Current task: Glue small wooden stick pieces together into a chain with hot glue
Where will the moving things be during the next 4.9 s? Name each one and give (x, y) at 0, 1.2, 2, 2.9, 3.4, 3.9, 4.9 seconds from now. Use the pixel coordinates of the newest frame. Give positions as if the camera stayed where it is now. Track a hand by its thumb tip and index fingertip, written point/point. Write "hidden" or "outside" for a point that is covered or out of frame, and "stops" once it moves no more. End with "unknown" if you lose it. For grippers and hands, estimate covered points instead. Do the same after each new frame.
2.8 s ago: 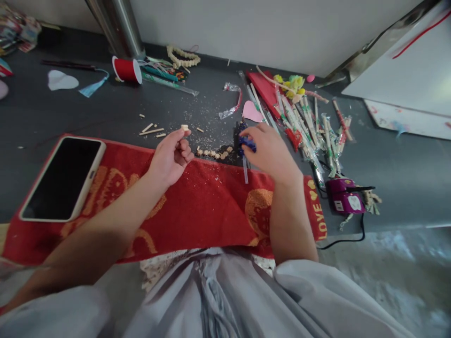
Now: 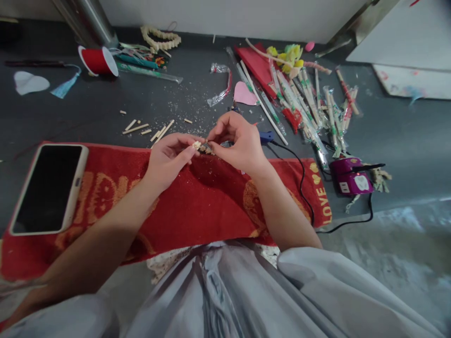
left hand: (197, 145)/(195, 146) (198, 142)/(193, 149) (200, 145)/(193, 151) (206, 154)/(196, 157) (206, 152)/(198, 157) (203, 150)/(200, 155) (205, 153)/(203, 152)
right hand: (209, 143)/(213, 136) (206, 145)/(209, 147) (208, 147)/(208, 146) (200, 156)/(196, 154) (200, 155)/(197, 153) (201, 153)/(197, 147) (199, 155)/(198, 149)

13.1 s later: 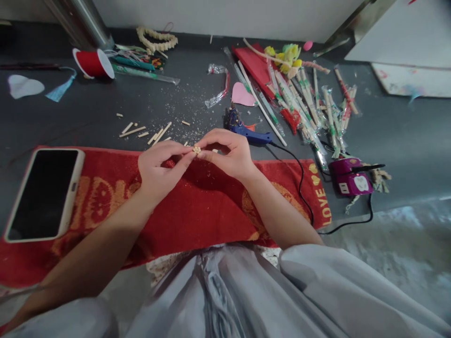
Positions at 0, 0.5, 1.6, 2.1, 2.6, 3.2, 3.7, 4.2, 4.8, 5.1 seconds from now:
right hand: (194, 155)/(195, 150) (197, 157)/(195, 152) (201, 158)/(195, 148) (204, 151)/(205, 152) (200, 159)/(194, 151) (199, 153)/(198, 155) (196, 155)/(196, 150) (198, 155)/(197, 150) (205, 147)/(201, 153) (218, 132)/(216, 138)

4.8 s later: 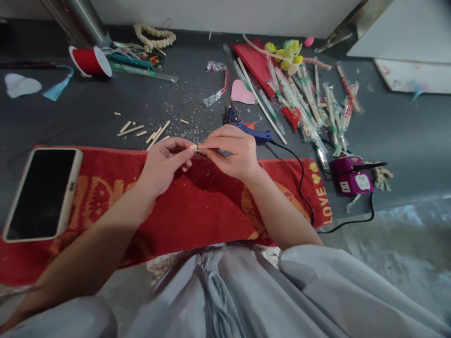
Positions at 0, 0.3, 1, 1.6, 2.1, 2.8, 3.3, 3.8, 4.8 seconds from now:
small flower-shaped cluster of wooden pieces: (194, 147) (192, 146) (195, 146) (192, 144) (193, 142) (198, 148) (205, 142) (216, 126) (225, 130)
left hand: (199, 151)/(193, 150) (197, 148)/(190, 147) (199, 151)/(188, 145) (196, 146)/(188, 143) (195, 145)/(188, 144) (201, 151)/(193, 147) (198, 148)/(190, 146) (191, 145)/(189, 144) (196, 136)/(190, 137)
right hand: (203, 146)/(199, 152) (216, 130)/(214, 136) (197, 147)/(196, 149) (211, 129)/(210, 134) (211, 131)/(206, 135) (195, 153)/(189, 145) (201, 146)/(198, 141) (210, 130)/(209, 126) (211, 130)/(210, 129)

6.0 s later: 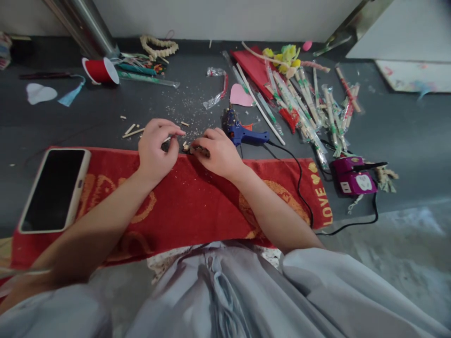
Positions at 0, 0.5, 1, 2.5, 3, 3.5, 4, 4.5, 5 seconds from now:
left hand: (179, 141)/(185, 138) (171, 139)/(178, 139) (153, 137)/(167, 131) (171, 147)/(183, 143) (171, 144)/(180, 142) (171, 143)/(180, 143) (171, 144)/(181, 144) (173, 143)/(182, 144) (150, 155)/(156, 149)
right hand: (197, 150)/(192, 149) (214, 121)/(215, 139) (218, 119)/(212, 133) (225, 123)/(228, 114) (234, 112)/(236, 111) (255, 104)/(257, 105) (247, 112)/(249, 109) (236, 120)/(233, 118) (214, 142)/(208, 143)

